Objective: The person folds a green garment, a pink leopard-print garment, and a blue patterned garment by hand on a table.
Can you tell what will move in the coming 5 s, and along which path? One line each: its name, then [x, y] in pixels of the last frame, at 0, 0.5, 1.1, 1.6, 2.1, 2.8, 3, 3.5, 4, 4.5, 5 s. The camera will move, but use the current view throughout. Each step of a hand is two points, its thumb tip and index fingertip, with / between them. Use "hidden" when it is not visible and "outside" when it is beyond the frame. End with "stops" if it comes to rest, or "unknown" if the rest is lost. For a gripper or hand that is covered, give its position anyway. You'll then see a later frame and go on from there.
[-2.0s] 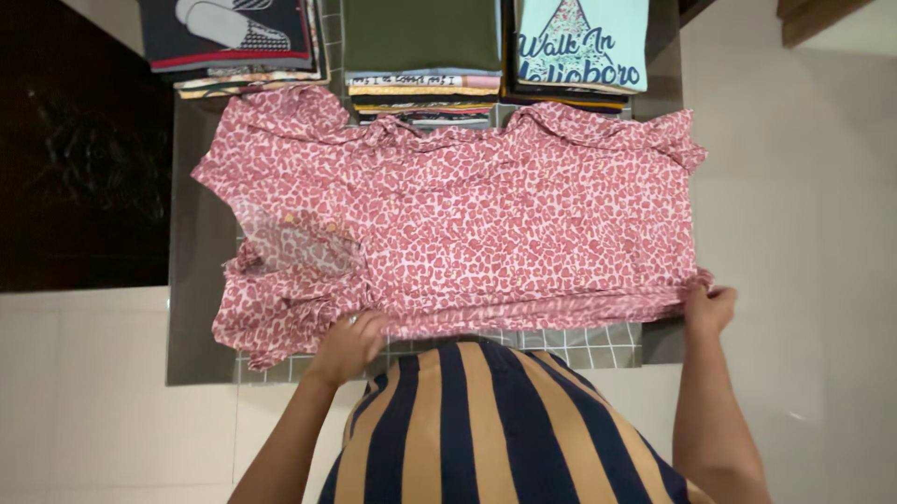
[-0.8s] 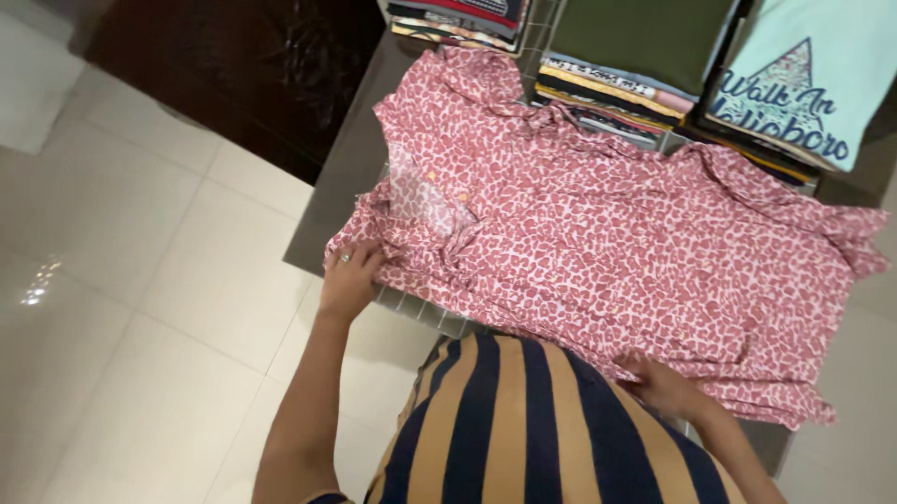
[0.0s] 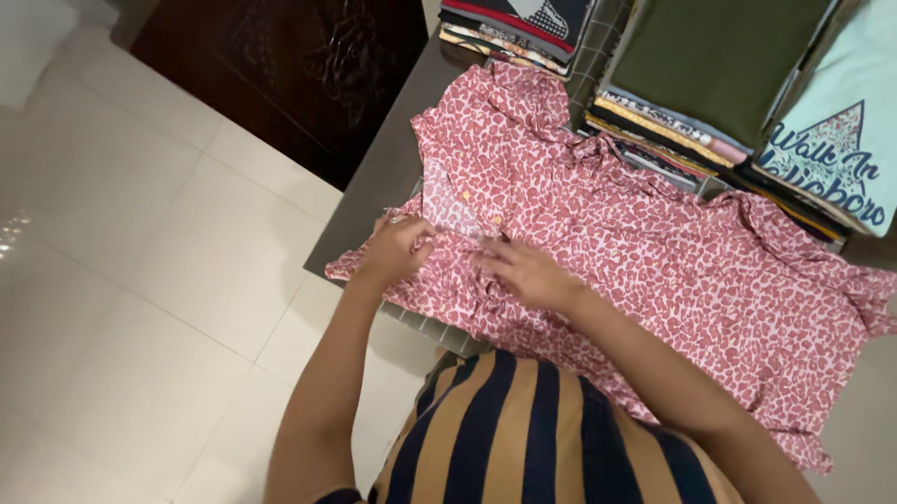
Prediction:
pink leopard-print garment: [610, 273] [594, 259] [595, 262] [595, 268] stops
left hand: [431, 247]/[431, 235] [422, 215]/[411, 209] [402, 202]/[389, 172] [378, 188]/[363, 161] [450, 231]/[446, 218] [458, 201]/[435, 195] [457, 193]/[433, 187] [441, 191]/[425, 184] [444, 218]/[441, 216] [441, 216]/[439, 203] [457, 348]/[473, 317]
right hand: [498, 276]/[474, 257] [519, 296]/[515, 277] [522, 240]/[503, 235] [518, 256]/[498, 230] [521, 253]/[502, 223] [522, 256]/[495, 232] [522, 265]/[507, 241] [522, 265]/[503, 242] [505, 255]/[508, 249] [509, 241]/[516, 239] [537, 363]/[536, 348]

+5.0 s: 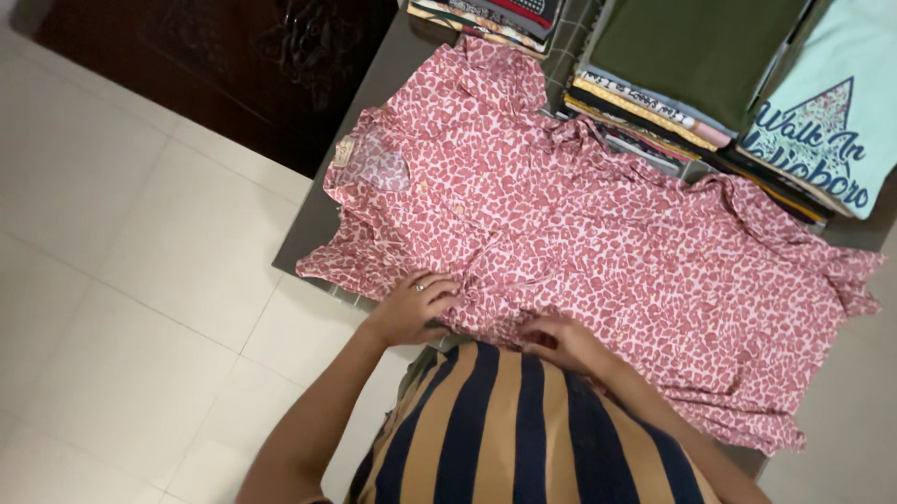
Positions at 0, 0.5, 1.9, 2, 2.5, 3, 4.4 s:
pink leopard-print garment: [582, 252] [584, 253] [573, 244] [578, 241] [585, 241] [588, 243] [602, 242]
left hand: [443, 333]/[458, 302] [434, 311]/[431, 287] [347, 170]/[343, 137] [361, 171]/[346, 141] [355, 191]/[344, 180] [484, 279]/[487, 255] [635, 318]/[658, 299]
right hand: [525, 346]/[524, 332] [533, 329]/[538, 329] [570, 274]/[571, 269] [573, 264]/[580, 263] [576, 262]/[577, 252] [573, 263]/[583, 249] [712, 361]/[717, 360]

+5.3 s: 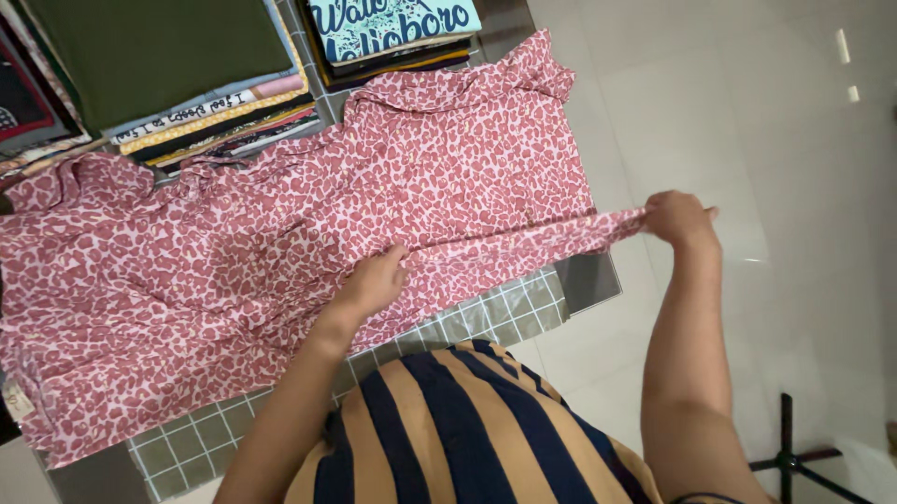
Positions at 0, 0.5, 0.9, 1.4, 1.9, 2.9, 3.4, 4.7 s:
pink leopard-print garment: [315, 245] [313, 260] [324, 254] [329, 251] [343, 240] [333, 246] stops
left hand: [407, 269]/[404, 255] [400, 265]/[389, 240] [389, 252]/[383, 238] [395, 262]/[371, 244] [388, 271]/[371, 246] [440, 321]/[436, 312] [434, 328]/[432, 312] [346, 331]/[339, 303]
right hand: [642, 222]/[646, 214] [590, 199]/[607, 202] [613, 213]/[607, 217] [613, 211]/[607, 220] [610, 204]/[607, 210] [658, 208]/[654, 211] [628, 221]/[628, 225] [517, 226]/[526, 197]

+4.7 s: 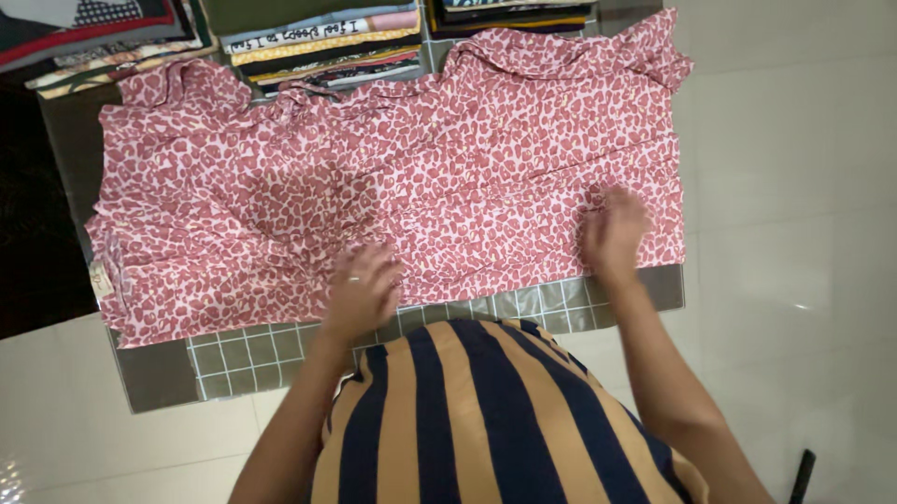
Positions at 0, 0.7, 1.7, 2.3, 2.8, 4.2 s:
pink leopard-print garment: [399, 196] [392, 197] [390, 195] [387, 203] [362, 195] [350, 246]
left hand: [396, 289]/[394, 260] [441, 245]/[428, 190] [425, 297]/[432, 259] [251, 291]/[212, 270] [239, 244]/[219, 218] [132, 271]/[118, 245]
right hand: [587, 214]/[605, 185] [473, 220]/[461, 190] [636, 205]/[659, 173] [581, 208]/[595, 175] [374, 191]/[363, 158] [369, 215]/[351, 207]

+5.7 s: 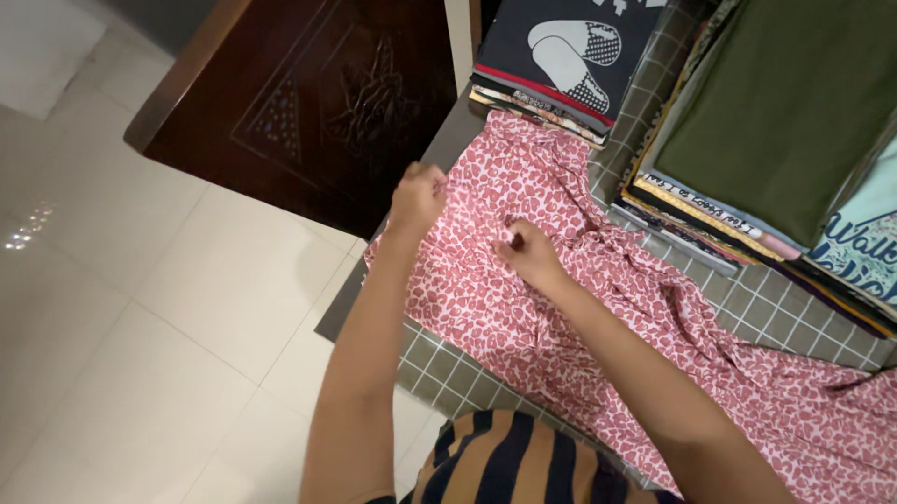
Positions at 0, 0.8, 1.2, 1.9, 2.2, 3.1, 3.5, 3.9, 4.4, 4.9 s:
pink leopard-print garment: [617, 336] [622, 340] [622, 342] [624, 339] [631, 339] [627, 367] [631, 369] [629, 372] [635, 376] [638, 370]
left hand: [446, 194]/[443, 181] [400, 249]/[406, 240] [447, 278]/[449, 265] [525, 153]/[503, 125] [506, 145]/[507, 130] [422, 232]/[431, 217] [416, 239]/[434, 219] [441, 241]/[427, 235] [440, 236]/[430, 220] [443, 227]/[447, 213]
right hand: [494, 248]/[507, 247] [504, 307]/[483, 298] [529, 326]/[513, 322] [651, 268]/[657, 257] [659, 285]/[667, 275] [613, 368]/[606, 348] [614, 374]/[610, 354] [591, 377]/[597, 353] [552, 342]/[557, 310] [593, 360]/[603, 328]

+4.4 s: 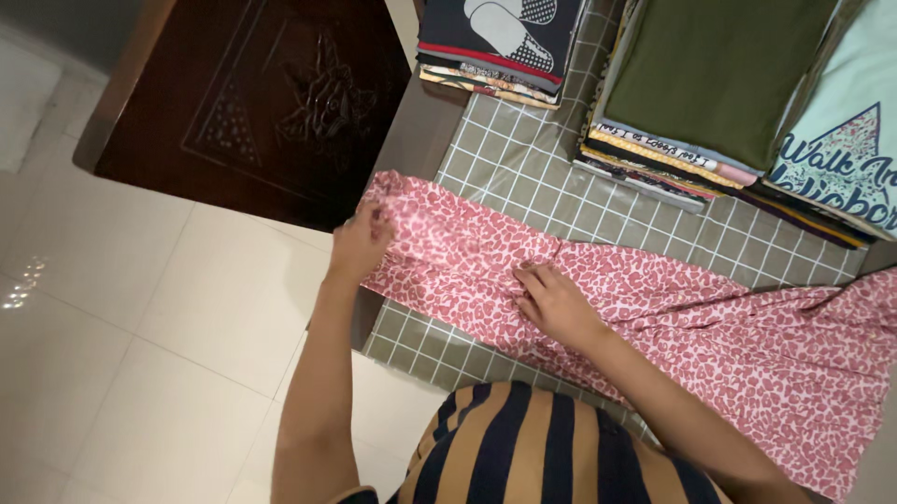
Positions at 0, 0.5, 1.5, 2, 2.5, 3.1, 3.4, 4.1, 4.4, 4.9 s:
pink leopard-print garment: [603, 319] [604, 313] [612, 316] [603, 305] [616, 314] [635, 318] [630, 311] [649, 309] [646, 309] [625, 303]
left hand: [391, 220]/[379, 207] [390, 210]/[393, 196] [542, 315]/[565, 279] [617, 334]/[636, 307] [632, 312]/[635, 301] [645, 308]/[639, 297] [634, 309]/[630, 297] [639, 327]/[662, 309] [633, 324]/[661, 314] [619, 321]/[648, 310]
right hand: [518, 303]/[517, 270] [561, 312]/[566, 279] [620, 320]/[627, 290] [681, 336]/[685, 305] [780, 336]/[782, 319] [710, 341]/[727, 311] [785, 325]/[811, 304] outside outside outside

